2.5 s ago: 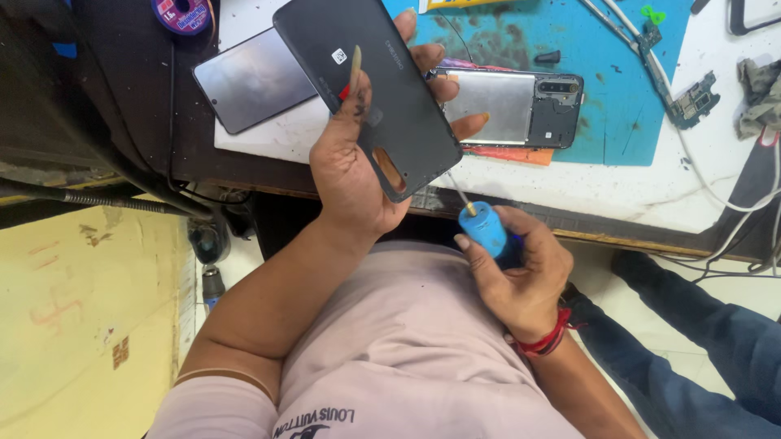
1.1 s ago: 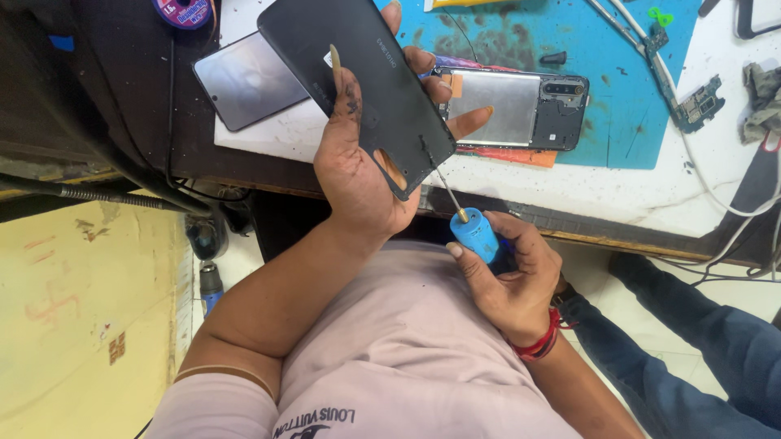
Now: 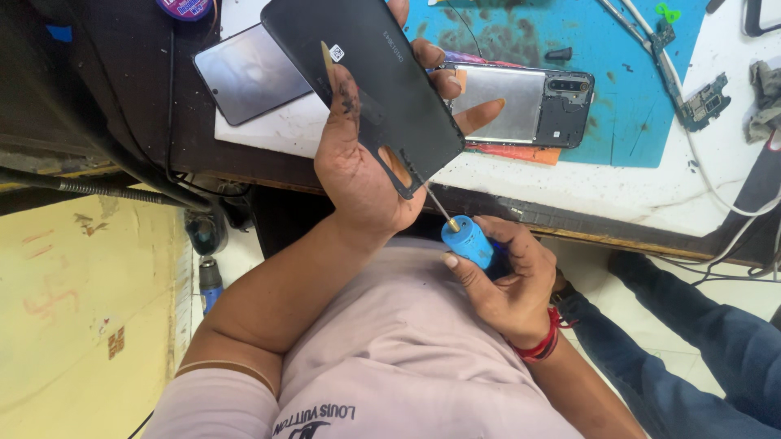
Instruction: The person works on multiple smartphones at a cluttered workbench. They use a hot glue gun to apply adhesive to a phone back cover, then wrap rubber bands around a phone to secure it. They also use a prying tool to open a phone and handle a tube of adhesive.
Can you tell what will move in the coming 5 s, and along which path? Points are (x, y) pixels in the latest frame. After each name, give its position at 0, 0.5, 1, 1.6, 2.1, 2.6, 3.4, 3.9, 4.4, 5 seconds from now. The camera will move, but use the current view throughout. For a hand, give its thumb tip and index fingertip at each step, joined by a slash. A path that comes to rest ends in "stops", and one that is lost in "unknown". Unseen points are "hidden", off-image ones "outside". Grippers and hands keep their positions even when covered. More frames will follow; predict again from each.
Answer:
black phone back cover: (364, 83) (365, 82) (357, 82) (358, 81) (351, 70) (388, 76) (388, 79) (378, 81) (348, 79) (328, 74)
blue-handled electric tool with metal tip: (472, 244) (469, 247) (470, 249) (466, 252) (473, 262) (467, 248) (463, 250) stops
left hand: (331, 80)/(391, 28) (312, 81)/(393, 29) (302, 86)/(388, 32) (297, 84)/(384, 29) (288, 65)/(387, 19) (314, 68)/(429, 38) (311, 64)/(431, 35) (301, 72)/(416, 33) (268, 88)/(378, 46) (261, 115)/(355, 40)
right hand: (449, 254)/(477, 228) (443, 262)/(471, 231) (445, 259)/(475, 232) (442, 265)/(468, 235) (449, 276)/(476, 243) (444, 257)/(475, 227) (442, 265)/(471, 232) (441, 265)/(472, 233) (441, 269)/(461, 237) (441, 270)/(456, 235)

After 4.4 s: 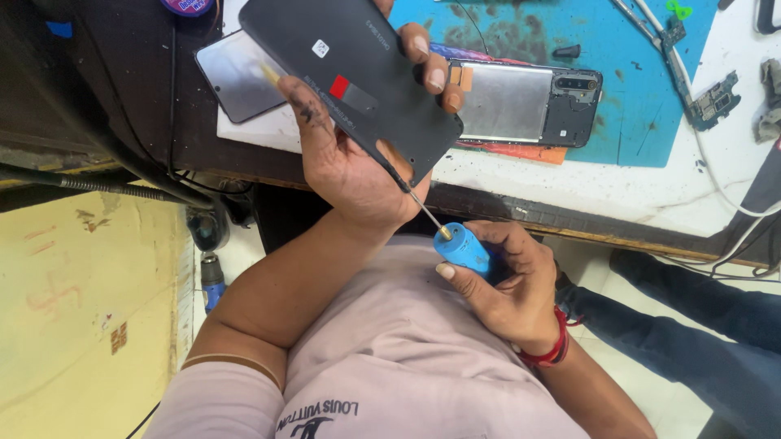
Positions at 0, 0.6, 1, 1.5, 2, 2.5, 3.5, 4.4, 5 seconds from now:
black phone back cover: (351, 77) (331, 72) (335, 73) (360, 81) (548, 208) (730, 58) (511, 127) (502, 112) (503, 110)
blue-handled electric tool with metal tip: (467, 250) (464, 247) (461, 247) (545, 201) (734, 127) stops
left hand: (270, 86)/(383, 42) (264, 113)/(359, 36) (260, 113)/(363, 34) (292, 84)/(393, 20) (514, 226)/(491, 240) (444, 33)/(470, 12) (387, 17)/outside (477, 162)/(496, 37) (482, 156)/(492, 29)
right hand: (444, 268)/(465, 236) (444, 270)/(459, 234) (441, 271)/(454, 233) (519, 211)/(551, 190) (588, 190)/(593, 189) (732, 137)/(762, 118) (582, 150)/(584, 143) (554, 130)/(588, 113) (542, 142)/(577, 88)

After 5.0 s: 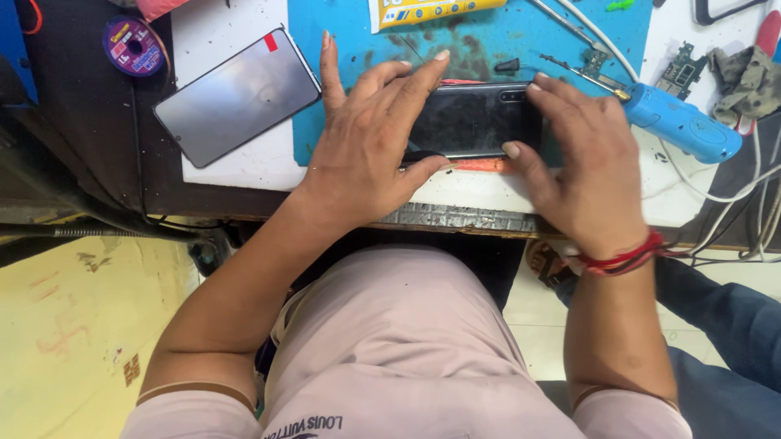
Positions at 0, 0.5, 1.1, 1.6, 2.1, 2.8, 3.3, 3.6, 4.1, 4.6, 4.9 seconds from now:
black smartphone with printed screen film: (464, 122) (464, 122) (457, 129) (460, 135) (452, 138) (460, 156) (391, 152) (416, 150) (431, 196) (485, 205) (481, 205)
flat orange and blue Aurora box: (470, 163) (470, 163) (470, 163) (423, 141) (415, 143) (443, 113) stops
pink rubber band: hidden hidden hidden hidden hidden hidden hidden (479, 28) (568, 120) (544, 187) (553, 190)
left hand: (451, 167)/(438, 49) (451, 169)/(442, 60) (416, 176)/(412, 86) (414, 189)/(405, 119) (431, 195)/(408, 120) (452, 150)/(476, 112) (388, 94)/(407, 84) (406, 106)/(421, 75) (410, 128)/(439, 112) (452, 176)/(468, 155) (457, 186)/(469, 166)
right hand: (508, 148)/(534, 94) (489, 158)/(506, 87) (442, 182)/(468, 111) (437, 181)/(421, 147) (437, 187)/(436, 134) (481, 159)/(479, 137) outside outside (613, 115)/(589, 105) (518, 208)/(490, 136) (513, 207)/(506, 158)

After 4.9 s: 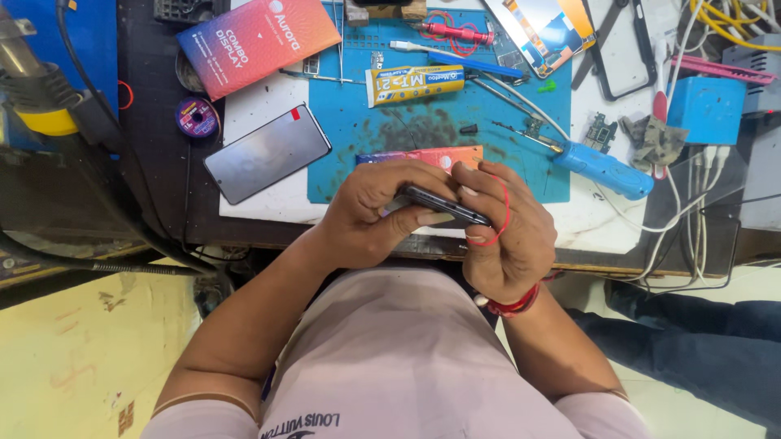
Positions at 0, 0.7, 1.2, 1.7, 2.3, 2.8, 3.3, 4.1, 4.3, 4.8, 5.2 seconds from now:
black smartphone with printed screen film: (437, 207) (435, 226) (410, 184) (408, 248) (412, 215) (420, 167) (427, 185) (436, 190) (435, 182) (448, 182) (459, 190)
pink rubber band: (504, 213) (446, 220) (440, 146) (447, 236) (445, 176) (379, 150) (383, 166) hidden hidden hidden hidden
orange rubber band: hidden hidden hidden hidden hidden hidden hidden (553, 194) (524, 206) (511, 206) (524, 214)
left hand: (435, 216)/(443, 200) (428, 227)/(434, 205) (414, 173)/(425, 153) (411, 244)/(426, 223) (429, 204)/(436, 185) (388, 164)/(401, 143) (376, 193)/(383, 165) (449, 226)/(459, 149) (455, 217)/(458, 141) (442, 173)/(453, 154) (445, 184)/(456, 170)
right hand: (474, 226)/(469, 192) (459, 260)/(449, 195) (528, 197)/(478, 136) (453, 183)/(427, 173) (461, 197)/(445, 150) unknown

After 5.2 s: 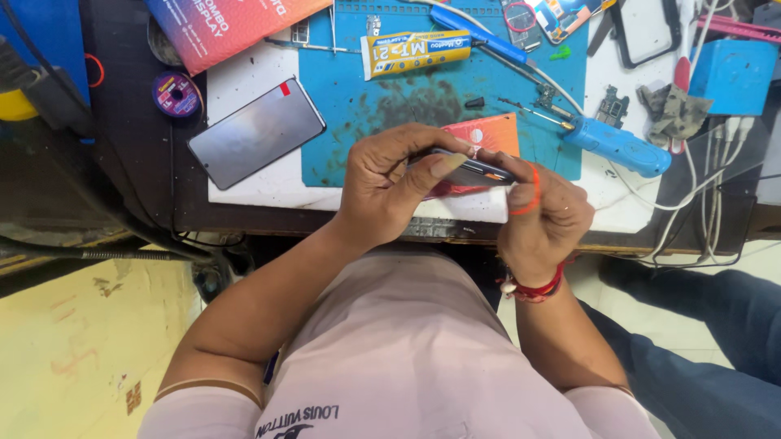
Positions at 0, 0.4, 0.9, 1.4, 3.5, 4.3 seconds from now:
black smartphone with printed screen film: (464, 171) (455, 174) (484, 197) (421, 159) (431, 169) (443, 175)
pink rubber band: hidden hidden hidden (397, 225) (476, 193) (476, 193)
orange rubber band: (532, 195) (534, 198) (487, 194) (506, 137) (388, 144) hidden
left hand: (450, 164)/(462, 149) (458, 182)/(469, 151) (468, 210)/(466, 194) (439, 148)/(451, 122) (392, 208)/(383, 175) (427, 209)/(462, 138)
right hand: (512, 183)/(506, 160) (514, 191)/(513, 172) (483, 247)/(492, 172) (602, 199)/(557, 131) unknown

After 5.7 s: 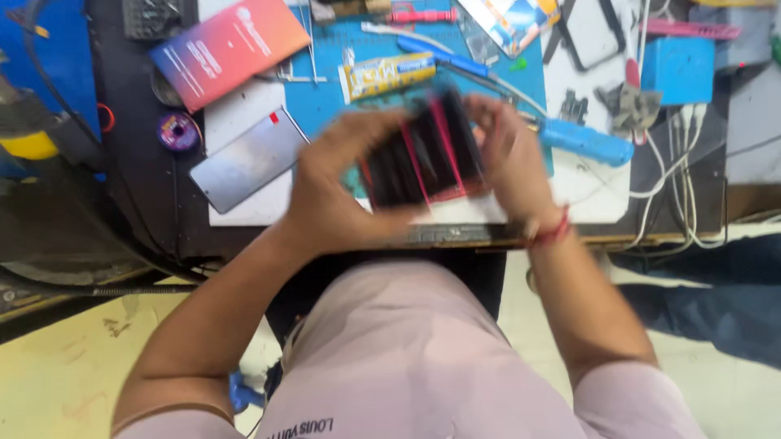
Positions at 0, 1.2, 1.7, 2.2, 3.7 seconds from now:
black smartphone with printed screen film: (421, 156) (430, 176) (423, 165) (423, 165) (450, 192)
pink rubber band: (448, 144) (458, 153) (379, 172) hidden hidden
orange rubber band: (365, 171) (398, 248) (469, 159) (469, 159) (487, 206)
pink rubber band: (415, 165) (430, 179) (409, 168) (409, 168) hidden
pink rubber band: hidden hidden hidden (445, 60) (464, 201)
left hand: (424, 216)/(421, 128) (437, 212)/(423, 152) (449, 209)/(460, 202) (383, 144)/(392, 127) (428, 200)/(457, 172)
right hand: (473, 119)/(468, 72) (456, 50)/(450, 49) unknown

